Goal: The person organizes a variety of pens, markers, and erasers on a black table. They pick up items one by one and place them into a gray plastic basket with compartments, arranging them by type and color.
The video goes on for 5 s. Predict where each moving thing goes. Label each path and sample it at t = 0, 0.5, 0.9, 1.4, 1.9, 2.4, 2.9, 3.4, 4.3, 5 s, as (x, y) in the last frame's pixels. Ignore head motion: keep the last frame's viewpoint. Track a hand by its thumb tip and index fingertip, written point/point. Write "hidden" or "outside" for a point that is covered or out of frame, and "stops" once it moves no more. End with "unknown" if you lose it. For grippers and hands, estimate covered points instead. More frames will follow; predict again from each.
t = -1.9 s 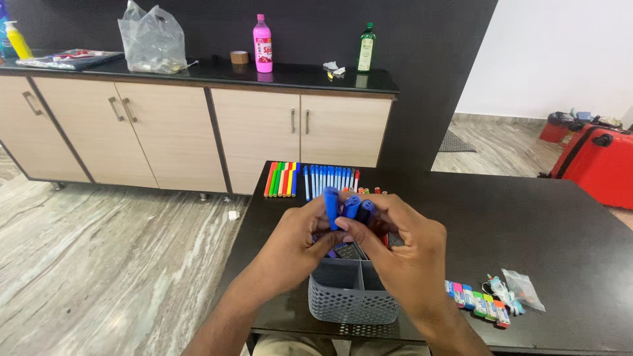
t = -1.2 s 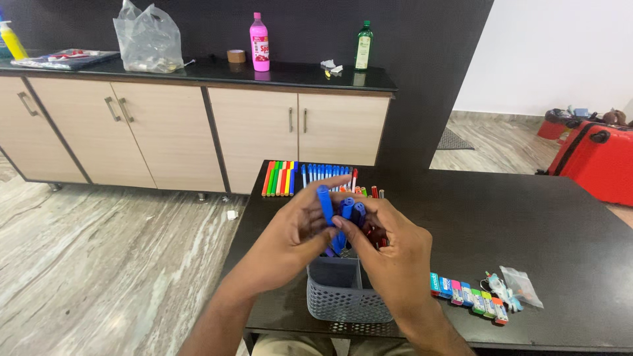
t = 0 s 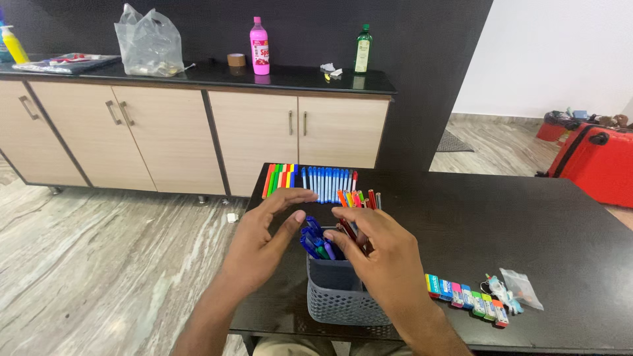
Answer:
gray plastic compartment basket: (351, 287) (351, 287) (366, 277) (384, 249) (388, 241) stops
set of colored markers: (280, 180) (280, 180) (280, 180) (280, 180) (280, 180) (285, 181) (287, 211) (289, 236) (294, 250) (297, 251)
left hand: (304, 214)/(311, 197) (274, 233)/(274, 219) (326, 306)/(310, 245) (355, 272)/(333, 221) (319, 221)/(302, 194) (300, 211)/(287, 190) (300, 244)/(291, 228) (296, 220)/(261, 195) (305, 244)/(269, 220) (300, 228)/(281, 216)
right hand: (327, 238)/(336, 210) (414, 261)/(425, 209) (411, 286)/(405, 222) (424, 245)/(419, 217) (463, 219)/(455, 211) (379, 286)/(373, 289) (364, 291)/(362, 294) (358, 294)/(358, 296) (352, 295)/(353, 297) (354, 299)/(355, 299)

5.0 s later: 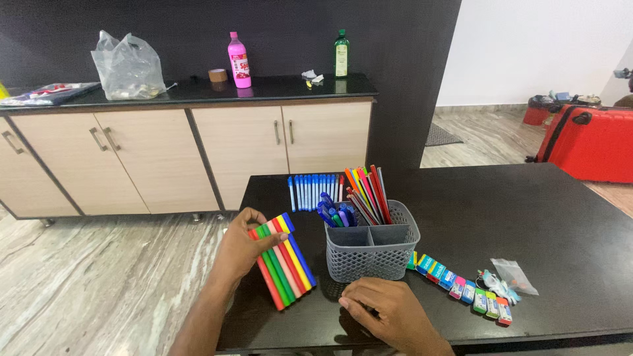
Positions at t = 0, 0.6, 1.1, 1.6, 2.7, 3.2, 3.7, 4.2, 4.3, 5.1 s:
gray plastic compartment basket: (371, 243) (371, 243) (371, 243) (370, 239) (389, 224) stops
set of colored markers: (281, 260) (289, 265) (280, 267) (274, 275) (279, 283) stops
bunch of light blue pens: (301, 193) (301, 193) (301, 193) (301, 193) (301, 190) (303, 194) (302, 193) (305, 217) (309, 229) (335, 272)
left hand: (287, 236)/(267, 226) (302, 258)/(290, 242) (291, 243)/(281, 234) (281, 247)/(267, 242) (304, 207)/(300, 190) (311, 223)/(305, 211) (316, 213)/(303, 196) (331, 244)/(308, 228) (337, 258)/(314, 239) (297, 250)/(310, 229)
right hand: (344, 302)/(346, 302) (342, 277)/(342, 252) (329, 264)/(329, 241) (361, 259)/(365, 241) (385, 235)/(391, 222) (387, 237)/(391, 226) (389, 237)/(393, 226) (377, 253)/(380, 242) (362, 271)/(363, 259) (334, 329)/(337, 286)

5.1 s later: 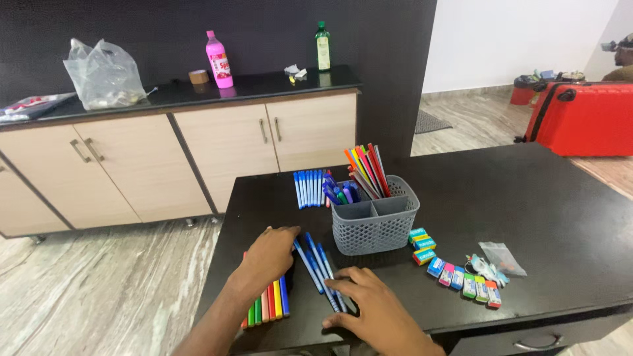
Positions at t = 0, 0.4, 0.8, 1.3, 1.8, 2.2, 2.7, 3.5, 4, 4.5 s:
left hand: (285, 251)/(297, 228) (300, 261)/(306, 234) (300, 260)/(312, 228) (302, 260)/(314, 229) (315, 243)/(319, 231) (324, 236)/(315, 234) (325, 234)/(312, 235) (324, 226)/(319, 232) (322, 219)/(318, 230) (331, 219)/(321, 231)
right hand: (323, 328)/(326, 284) (327, 332)/(325, 289) (321, 322)/(313, 281) (321, 321)/(308, 296) (324, 316)/(311, 299) (323, 316)/(312, 299) (325, 312)/(311, 299) (323, 315)/(309, 298) (322, 315)/(310, 297) (321, 273)/(320, 245)

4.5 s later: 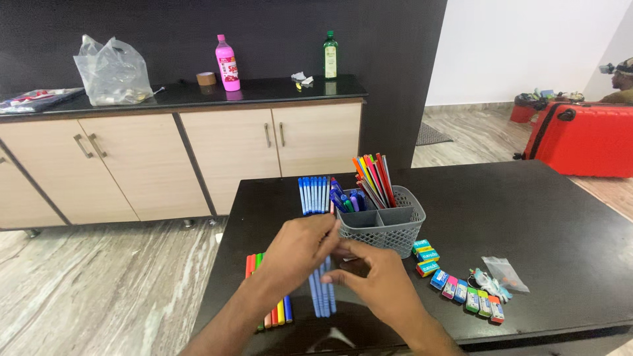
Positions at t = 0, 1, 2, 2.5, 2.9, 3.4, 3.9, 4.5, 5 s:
bunch of light blue pens: (320, 277) (383, 185) (354, 203) (350, 209) (345, 214) stops
bunch of three light blue pens: (306, 196) (306, 196) (306, 196) (306, 196) (306, 196) (306, 196) (305, 196) (301, 207) (308, 242)
left hand: (339, 226)/(328, 237) (279, 194)/(280, 199) (278, 203)/(277, 208) (277, 204)/(277, 211) (277, 204)/(277, 210) (294, 210)/(296, 199) (317, 223)/(311, 207) (321, 243)/(306, 225) (348, 295)/(320, 267)
right hand: (326, 279)/(326, 251) (371, 185)/(371, 176) (344, 215)/(357, 213) (343, 224)/(347, 205) (342, 229)/(348, 203) (386, 224)/(384, 225) (362, 262)/(368, 271) (354, 267)/(365, 277) (345, 275)/(344, 268)

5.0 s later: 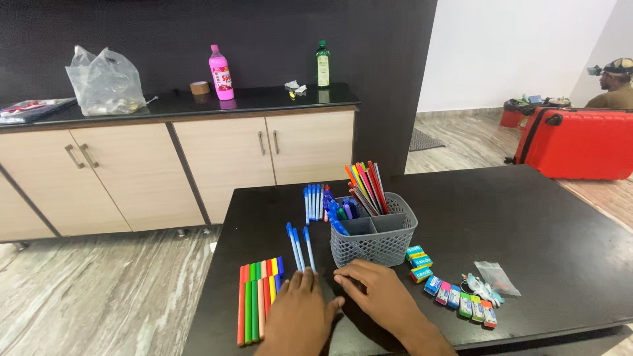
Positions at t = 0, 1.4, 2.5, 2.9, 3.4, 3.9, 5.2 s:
bunch of three light blue pens: (301, 248) (311, 277) (311, 278) (308, 278) (307, 276) (311, 272) (365, 190)
left hand: (341, 301)/(313, 274) (304, 251)/(297, 245) (316, 243)/(305, 242) (314, 238)/(304, 242) (313, 233)/(303, 235) (312, 232)/(308, 236) (278, 203)/(288, 215)
right hand: (337, 281)/(337, 274) (316, 313)/(307, 299) (312, 315)/(308, 302) (311, 315)/(307, 300) (312, 313)/(307, 300) (312, 291)/(324, 269) (354, 201)/(355, 189)

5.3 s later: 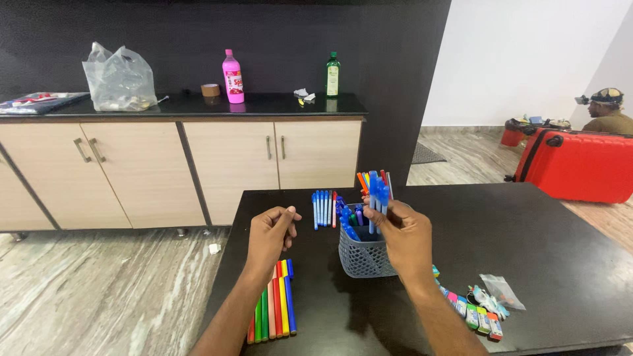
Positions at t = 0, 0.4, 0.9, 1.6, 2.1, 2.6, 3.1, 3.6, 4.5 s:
gray plastic compartment basket: (380, 242) (380, 242) (380, 242) (380, 242) (380, 242) (380, 242) (380, 243) (396, 224) (396, 225)
bunch of three light blue pens: (377, 202) (371, 207) (365, 212) (354, 226) stops
left hand: (292, 209)/(300, 223) (282, 206)/(292, 220) (282, 207)/(290, 221) (283, 209)/(291, 223) (285, 210)/(292, 224) (296, 215)/(296, 222) (330, 230)/(325, 207) (326, 232)/(322, 214) (294, 215)/(301, 201)
right hand: (366, 211)/(365, 200) (361, 218)/(362, 212) (357, 223)/(361, 218) (352, 228)/(357, 215) (362, 242)/(363, 229) (373, 256)/(380, 243) (373, 258)/(380, 242) (400, 235)/(411, 214) (310, 241)/(313, 232)

